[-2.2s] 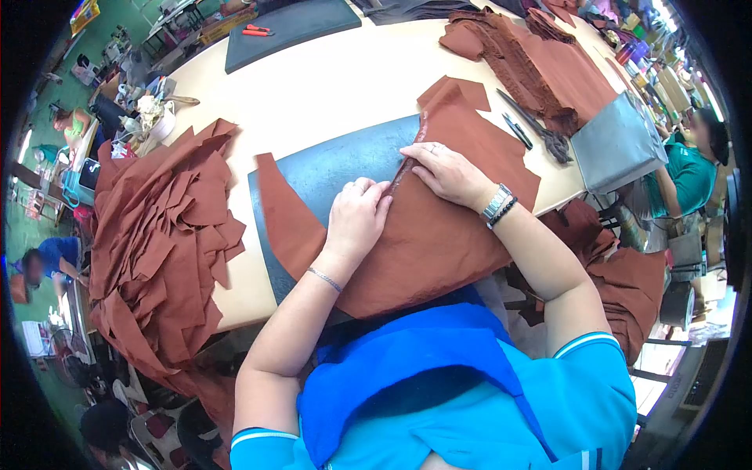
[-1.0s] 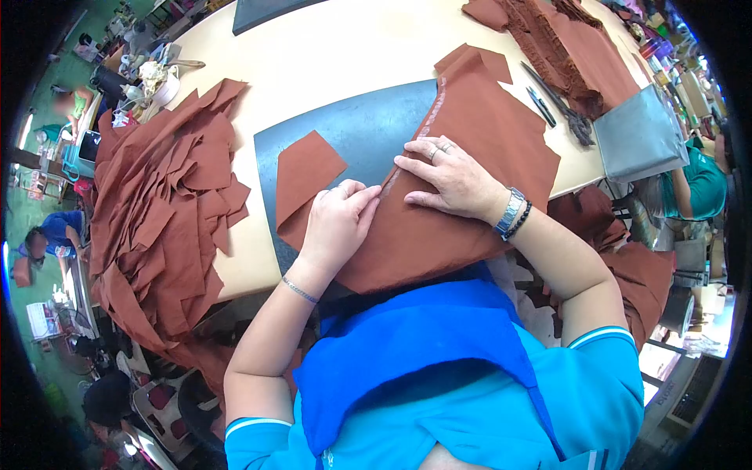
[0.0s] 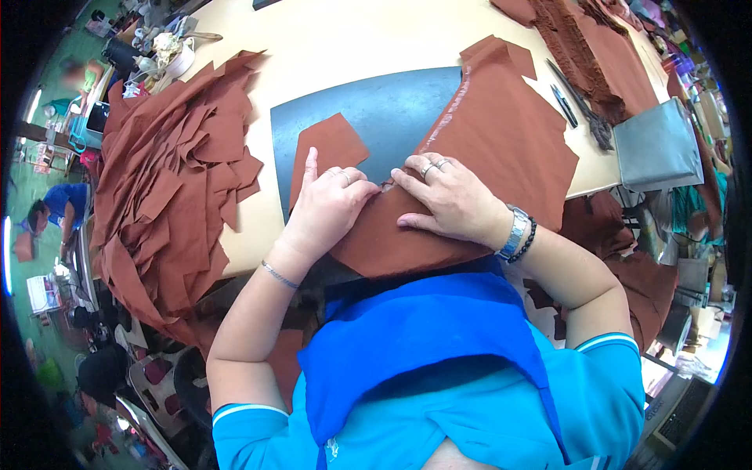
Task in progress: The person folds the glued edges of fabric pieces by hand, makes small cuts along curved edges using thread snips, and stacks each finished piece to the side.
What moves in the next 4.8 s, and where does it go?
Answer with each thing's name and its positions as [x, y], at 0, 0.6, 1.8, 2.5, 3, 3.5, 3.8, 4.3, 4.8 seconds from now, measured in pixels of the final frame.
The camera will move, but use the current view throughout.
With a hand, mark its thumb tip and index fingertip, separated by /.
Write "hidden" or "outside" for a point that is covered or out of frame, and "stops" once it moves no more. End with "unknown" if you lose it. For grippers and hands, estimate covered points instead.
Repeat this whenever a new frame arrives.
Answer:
rust-brown fabric piece: [452, 200] [450, 201] [449, 203] [242, 260] [163, 449] hidden hidden hidden hidden
rust-brown fabric piece: hidden hidden hidden hidden hidden hidden hidden [169, 118] [261, 76]
left hand: [367, 195]/[369, 194] [361, 196]/[374, 184] [343, 211]/[326, 190] [139, 290]/[144, 274] outside [241, 353]/[235, 364] [84, 298]/[82, 296] [203, 100]/[192, 101] [390, 160]/[389, 112]
right hand: [402, 221]/[397, 177] [400, 226]/[392, 176] [421, 218]/[415, 158] [365, 148]/[351, 107] [396, 128]/[386, 96] [394, 137]/[386, 101] [390, 135]/[384, 103] [389, 134]/[384, 114] [395, 141]/[422, 63]

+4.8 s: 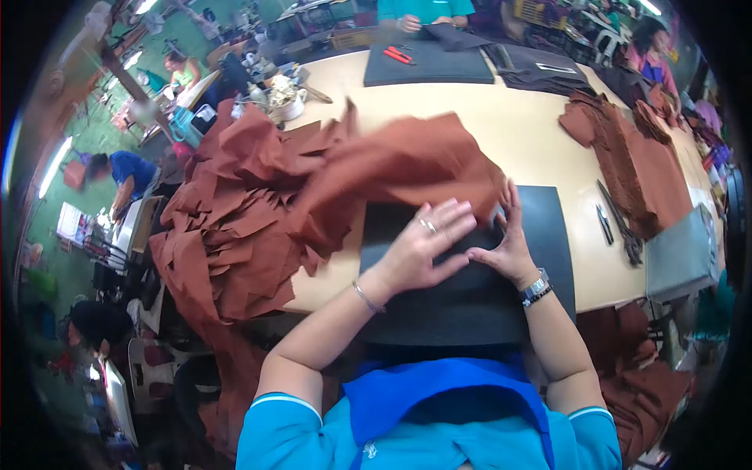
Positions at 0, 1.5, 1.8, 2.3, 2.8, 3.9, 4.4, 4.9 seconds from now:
rust-brown fabric piece: [382, 164] [462, 266] [454, 261] [472, 261] [473, 208] [490, 178] [490, 186] [484, 180]
black thread snips: [604, 223] [604, 223] [604, 223] [604, 223] [604, 223] [606, 221] [486, 243] [491, 244]
left hand: [461, 257]/[470, 221] [440, 262]/[417, 222] [441, 258]/[454, 225] [433, 317]/[449, 249] [454, 273]/[425, 210] [418, 220]/[435, 217] [459, 233]/[461, 219] [454, 232]/[456, 217]
right hand: [467, 244]/[499, 185] [529, 283]/[533, 269] [466, 375]/[469, 366] [520, 232]/[530, 209] [555, 223]/[573, 219] [605, 215]/[601, 205] [466, 248]/[476, 247] [492, 231]/[473, 245]

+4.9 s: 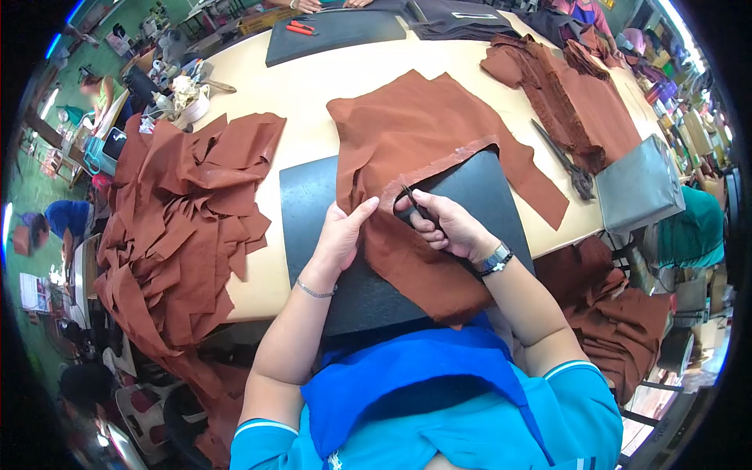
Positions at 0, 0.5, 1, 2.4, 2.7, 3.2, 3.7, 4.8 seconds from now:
rust-brown fabric piece: [399, 139] [400, 138] [401, 135] [398, 134] [378, 154] [362, 158] [355, 157] [376, 151]
black thread snips: [418, 207] [416, 208] [418, 208] [422, 209] [402, 205] [470, 222] [428, 210] [440, 214]
left hand: [375, 201]/[376, 184] [370, 198]/[370, 180] [368, 198]/[368, 180] [366, 202]/[365, 182] [306, 236]/[261, 202] [403, 205]/[403, 195] [389, 188]/[388, 186] [388, 204]/[390, 192]
right hand: [417, 192]/[399, 211] [416, 192]/[400, 212] [416, 193]/[403, 213] [415, 195]/[406, 210] [395, 219]/[403, 194] [473, 199]/[449, 209] [429, 190]/[410, 203] [437, 191]/[420, 204]

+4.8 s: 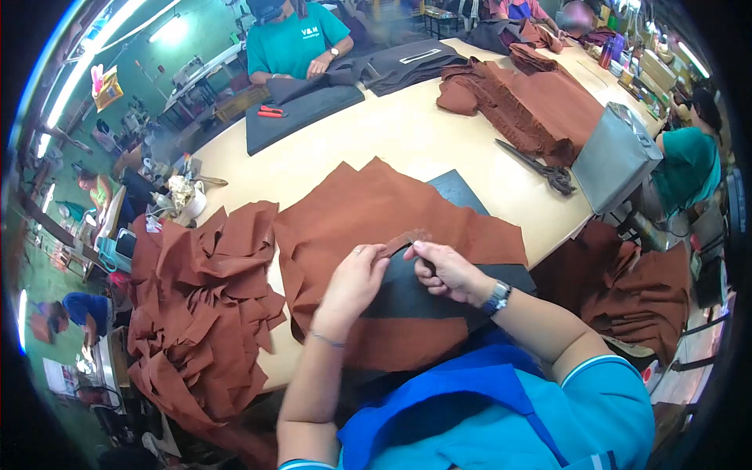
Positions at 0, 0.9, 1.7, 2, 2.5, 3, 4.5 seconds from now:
rust-brown fabric piece: [358, 217] [326, 259] [358, 298] [359, 302] [367, 301] [364, 302] [425, 283]
black thread snips: [423, 258] [526, 183] stops
left hand: [380, 260]/[380, 250] [371, 307]/[332, 252] [451, 273]/[438, 255] [434, 262]/[432, 255] [411, 265]/[426, 261] [390, 259]/[400, 256] [440, 322]/[412, 274]
right hand: [418, 238]/[408, 254] [464, 259]/[462, 238] [470, 222]/[458, 211] [459, 246]/[453, 246] [462, 262]/[450, 253] [447, 274]/[435, 259] [443, 224]/[435, 208]

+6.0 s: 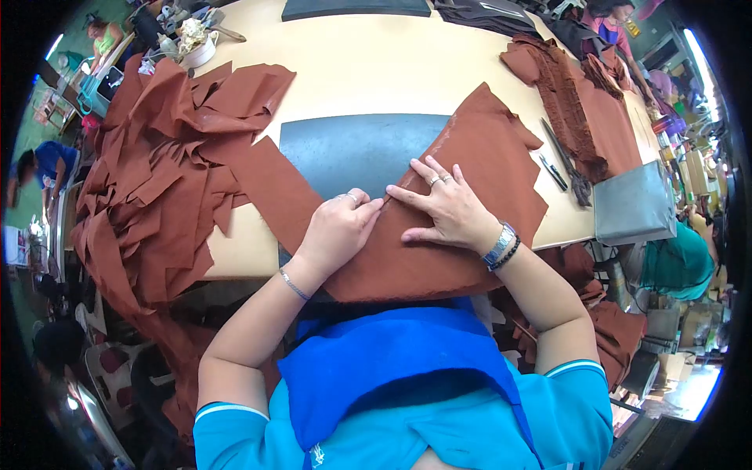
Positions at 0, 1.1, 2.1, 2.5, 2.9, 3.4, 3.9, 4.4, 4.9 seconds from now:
rust-brown fabric piece: [429, 235] [425, 236] [432, 233] [434, 227] [426, 220] [364, 233] [125, 378] outside hidden
left hand: [376, 212]/[377, 205] [328, 219]/[343, 216] outside outside [331, 410]/[311, 334] [230, 232]/[231, 221] unknown
right hand: [404, 235]/[398, 185] [371, 263]/[370, 210] [357, 263]/[361, 200] [356, 260]/[362, 199] [385, 282]/[370, 225] [340, 220]/[333, 175] [405, 167]/[399, 146] [408, 164]/[401, 148] [401, 168]/[397, 154]

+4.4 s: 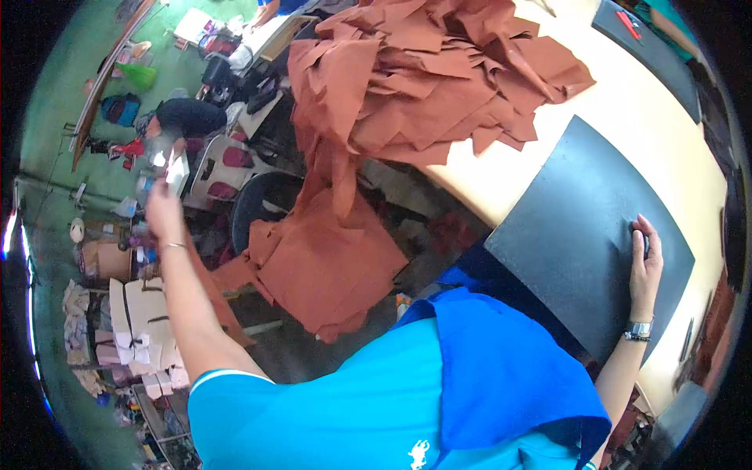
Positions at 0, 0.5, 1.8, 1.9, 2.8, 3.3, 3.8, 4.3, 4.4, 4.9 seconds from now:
rust-brown fabric piece: [493, 47] [493, 47] [642, 203] [648, 206] [620, 210] [619, 210] [633, 198] [634, 186] [633, 189] [627, 182]
left hand: [165, 188]/[164, 181] [316, 60]/[302, 72] [646, 217]/[654, 204] [652, 229]/[664, 217] [649, 212]/[645, 192] [641, 184]/[649, 187] [634, 164]/[639, 163] [643, 195]/[641, 185] [640, 200]/[638, 183] [629, 191]/[636, 181]
right hand: [638, 234]/[640, 217] [636, 234]/[640, 221] [674, 240]/[671, 245] [687, 259]/[709, 263] [668, 249]/[670, 230] [678, 241]/[661, 224] [704, 254]/[686, 223] [639, 248]/[645, 225] [646, 255]/[650, 232] [632, 258]/[637, 233]

